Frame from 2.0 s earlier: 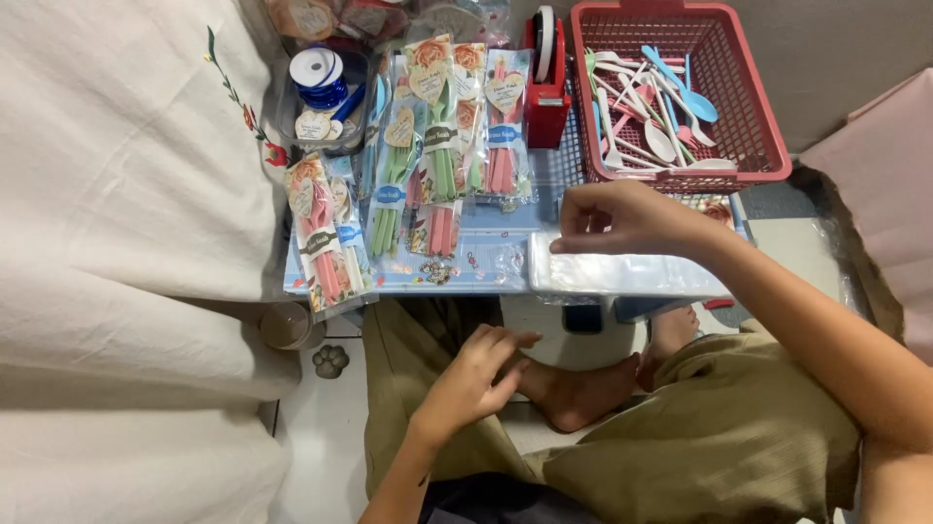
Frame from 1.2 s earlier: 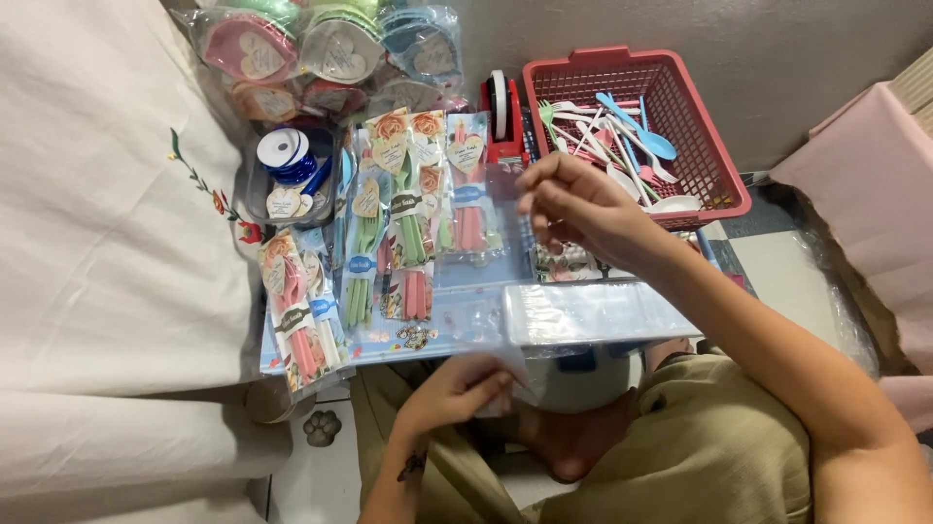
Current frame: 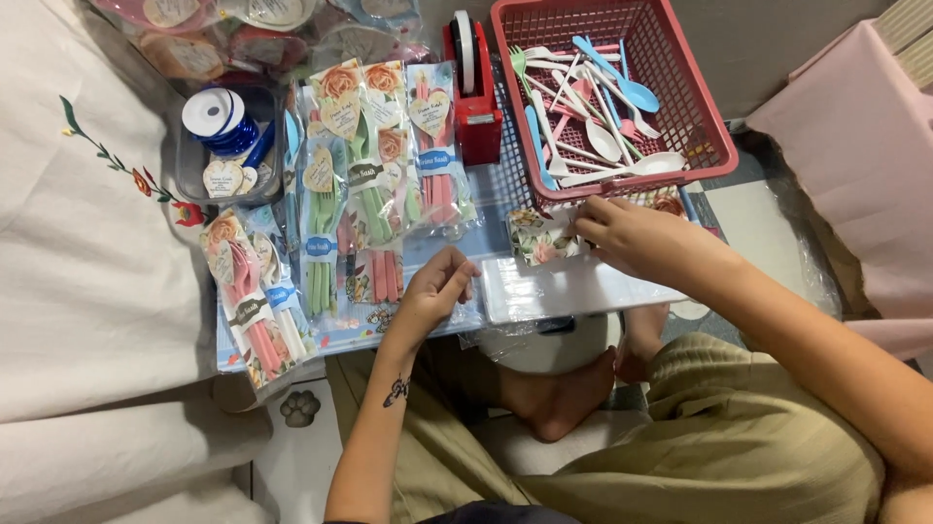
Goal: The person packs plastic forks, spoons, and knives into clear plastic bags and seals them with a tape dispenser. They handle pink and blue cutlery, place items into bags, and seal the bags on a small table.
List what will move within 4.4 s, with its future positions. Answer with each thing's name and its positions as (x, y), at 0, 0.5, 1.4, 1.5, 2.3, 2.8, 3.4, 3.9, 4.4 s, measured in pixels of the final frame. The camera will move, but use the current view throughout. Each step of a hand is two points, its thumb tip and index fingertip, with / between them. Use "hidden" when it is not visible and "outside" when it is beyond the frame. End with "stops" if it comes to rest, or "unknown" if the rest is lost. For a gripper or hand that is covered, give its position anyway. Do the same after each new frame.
clear plastic bag: (445, 245) (442, 245) (443, 248) (442, 248) (461, 259) (464, 262) (457, 253) (461, 253) (450, 266)
floral backing card with dark label: (595, 229) (604, 236) (607, 230) (609, 229) (611, 227) (608, 255) (605, 270) (601, 257) (628, 255)
left hand: (470, 263)/(475, 278) (471, 264)/(476, 277) (471, 268)/(475, 282) (471, 268)/(475, 282) (512, 272)/(533, 256) (521, 275)/(532, 257) (456, 242)/(489, 247) (464, 246)/(484, 263) (474, 256)/(473, 273)
right hand: (593, 252)/(586, 239) (603, 258)/(591, 239) (617, 234)/(596, 221) (620, 229)/(597, 219) (625, 243)/(584, 229) (613, 220)/(576, 196) (586, 310)/(606, 259) (576, 295)/(599, 270) (585, 295)/(586, 262)

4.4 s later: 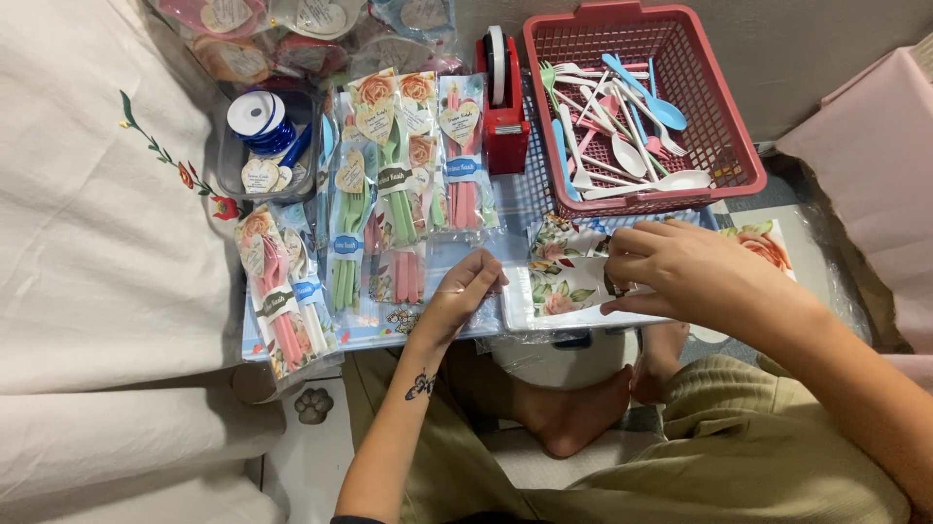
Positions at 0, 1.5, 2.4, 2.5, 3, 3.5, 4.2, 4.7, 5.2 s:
clear plastic bag: (474, 274) (479, 281) (469, 289) (466, 291) (444, 309) (437, 308) (421, 316) (405, 331) (422, 317)
floral backing card with dark label: (653, 271) (626, 248) (571, 280) (567, 284) (549, 301) (495, 306) (427, 313) (411, 327) (419, 316)
left hand: (498, 264)/(496, 281) (497, 260)/(511, 293) (486, 297)/(510, 294) (494, 308)/(519, 311) (454, 307)/(452, 275) (435, 323)/(433, 294) (476, 338)/(461, 307) (528, 327)/(512, 291) (526, 322)/(530, 325)
right hand: (608, 309)/(609, 276) (584, 290)/(575, 258) (533, 323)/(539, 275) (529, 330)/(530, 286) (541, 350)/(506, 287) (533, 345)/(527, 309) (555, 310)/(544, 290) (525, 319)/(509, 294) (527, 295)/(525, 292)

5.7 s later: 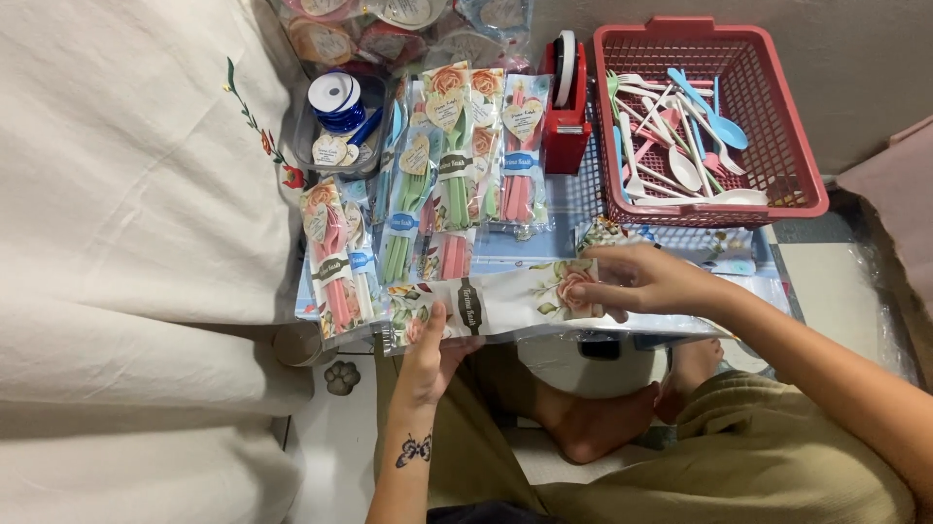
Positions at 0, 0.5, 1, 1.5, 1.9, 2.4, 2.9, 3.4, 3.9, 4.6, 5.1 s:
clear plastic bag: (503, 301) (526, 305) (502, 318) (508, 312) (531, 322) (527, 324) (505, 302) (467, 290) (468, 296) (557, 300) (573, 291)
floral backing card with dark label: (494, 301) (514, 308) (483, 319) (492, 310) (514, 316) (510, 322) (489, 303) (452, 293) (453, 300) (547, 301) (563, 290)
pink plastic spoon: hidden hidden hidden hidden hidden (669, 124) (758, 64) (664, 252) (696, 237) (637, 304) (632, 287)
blue plastic fork: (620, 163) (620, 163) (620, 163) (620, 163) (620, 163) (640, 130) (677, 112) stops
left hand: (444, 301)/(471, 307) (453, 320)/(481, 345) (425, 334)/(433, 354) (436, 319)/(452, 340) (454, 320)/(478, 340) (445, 327)/(464, 345) (425, 324)/(435, 333) (392, 326)/(405, 337) (391, 334)/(406, 347) (488, 326)/(518, 355) (520, 317)/(531, 347)
right hand: (578, 295)/(583, 298) (586, 296)/(588, 286) (638, 266)/(638, 278) (670, 160)/(655, 150) (671, 138)/(649, 134) (672, 135)/(660, 127) (755, 60)/(728, 64) (704, 285)/(679, 285) (743, 256)/(726, 264) (697, 279)/(684, 275) (702, 271)/(704, 264)

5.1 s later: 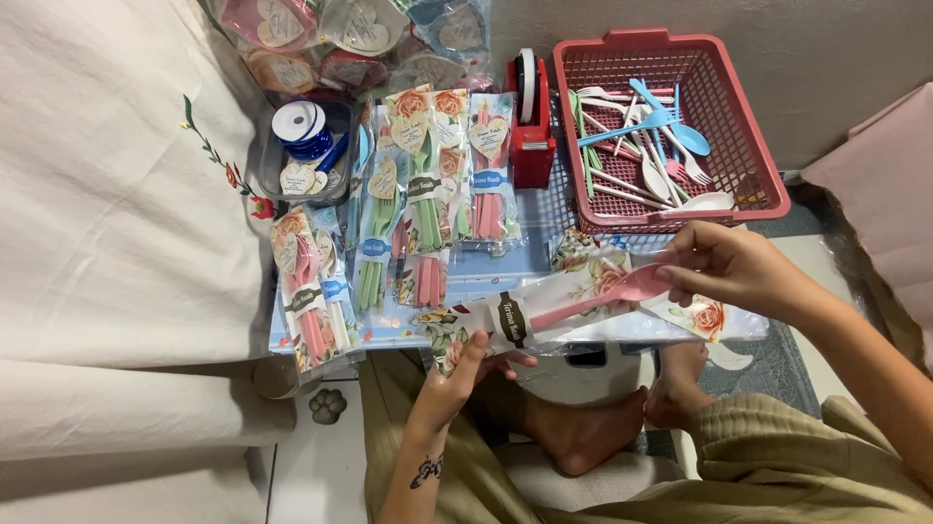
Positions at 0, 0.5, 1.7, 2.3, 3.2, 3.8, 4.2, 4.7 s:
clear plastic bag: (542, 307) (547, 304) (534, 320) (536, 290) (518, 320) (506, 312) (488, 302) (499, 307)
floral backing card with dark label: (532, 307) (537, 307) (516, 320) (518, 298) (500, 323) (490, 315) (472, 308) (480, 311)
pink plastic spoon: (601, 298) (583, 300) (502, 335) (508, 314) (484, 337) (476, 328) (459, 324) (466, 326)
pink plastic fork: (668, 160) (668, 160) (668, 160) (668, 160) (667, 171) (698, 150) (724, 176) (666, 259)
left hand: (490, 338)/(505, 366) (496, 339)/(518, 353) (463, 335)/(506, 370) (455, 337)/(499, 344) (429, 344)/(476, 366) (421, 340)/(464, 357) (407, 341)/(439, 342) (417, 339)/(452, 347)
right hand: (666, 279)/(668, 272) (658, 276)/(653, 266) (625, 338)/(584, 315) (660, 224)/(649, 227) (672, 189)/(686, 175) (729, 157)/(738, 160) (802, 182)/(800, 154) (737, 228)/(721, 213)

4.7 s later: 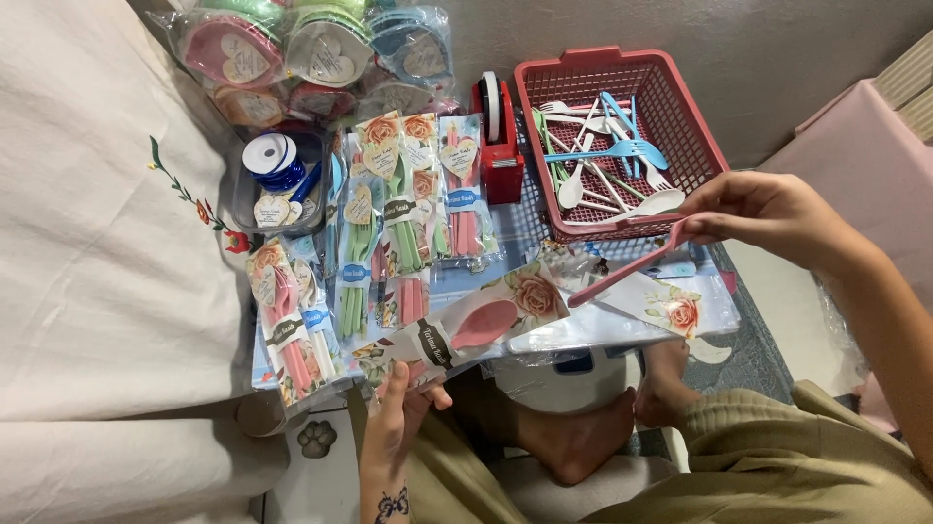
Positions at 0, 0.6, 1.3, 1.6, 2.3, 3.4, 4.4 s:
clear plastic bag: (481, 323) (518, 313) (508, 317) (504, 317) (488, 306) (503, 340) (463, 325)
floral backing card with dark label: (464, 329) (504, 318) (493, 322) (488, 322) (472, 314) (487, 342) (447, 328)
pink plastic spoon: (450, 345) (495, 334) (481, 336) (477, 336) (455, 329) (474, 346) (426, 343)
pink plastic fork: (636, 263) (575, 296) (547, 308) (530, 315) (454, 323) (476, 341) (429, 336)
left hand: (402, 363)/(438, 367) (458, 357)/(493, 376) (443, 340)/(485, 376) (431, 340)/(467, 370) (406, 342)/(452, 334) (418, 342)/(455, 323) (397, 351)/(413, 341)
right hand: (698, 229)/(682, 216) (631, 269)/(631, 262) (620, 293)/(585, 275) (607, 296)/(614, 263) (632, 270)/(611, 271) (592, 350)/(564, 346) (651, 209)/(644, 217)

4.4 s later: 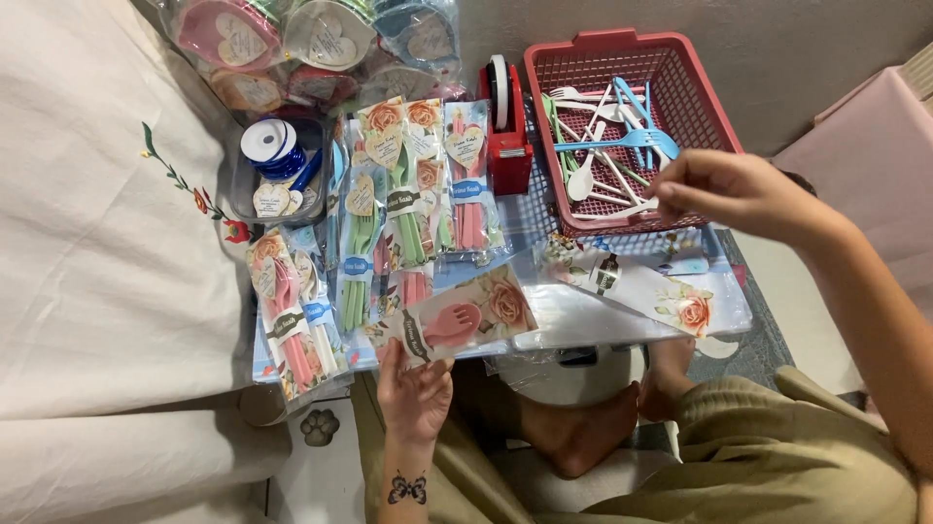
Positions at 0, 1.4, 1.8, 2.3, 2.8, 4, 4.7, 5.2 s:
clear plastic bag: (464, 319) (512, 360) (541, 387) (559, 389) (557, 373) (507, 379) stops
floral backing card with dark label: (448, 322) (489, 357) (513, 381) (530, 384) (530, 368) (488, 378) (487, 379) (490, 385)
pink plastic spoon: (426, 336) (463, 363) (488, 381) (502, 385) (503, 370) (462, 384) (462, 388) (463, 392)
pink plastic fork: (429, 330) (466, 357) (492, 376) (504, 381) (506, 366) (465, 378) stops
blue plastic fork: (605, 143) (632, 118) (603, 124) stops
left hand: (396, 345)/(412, 335) (420, 355)/(454, 346) (445, 361)/(485, 357) (458, 362)/(511, 378) (461, 350)/(512, 368) (419, 379)/(454, 377) (419, 380)/(456, 379) (422, 383)/(466, 385)
right hand: (662, 202)/(655, 210) (662, 115)/(654, 103) (646, 197)/(645, 202) (665, 112)/(648, 113) (628, 96)/(629, 83) (580, 181)/(584, 181) (561, 177)/(566, 192) (560, 182)/(563, 202)

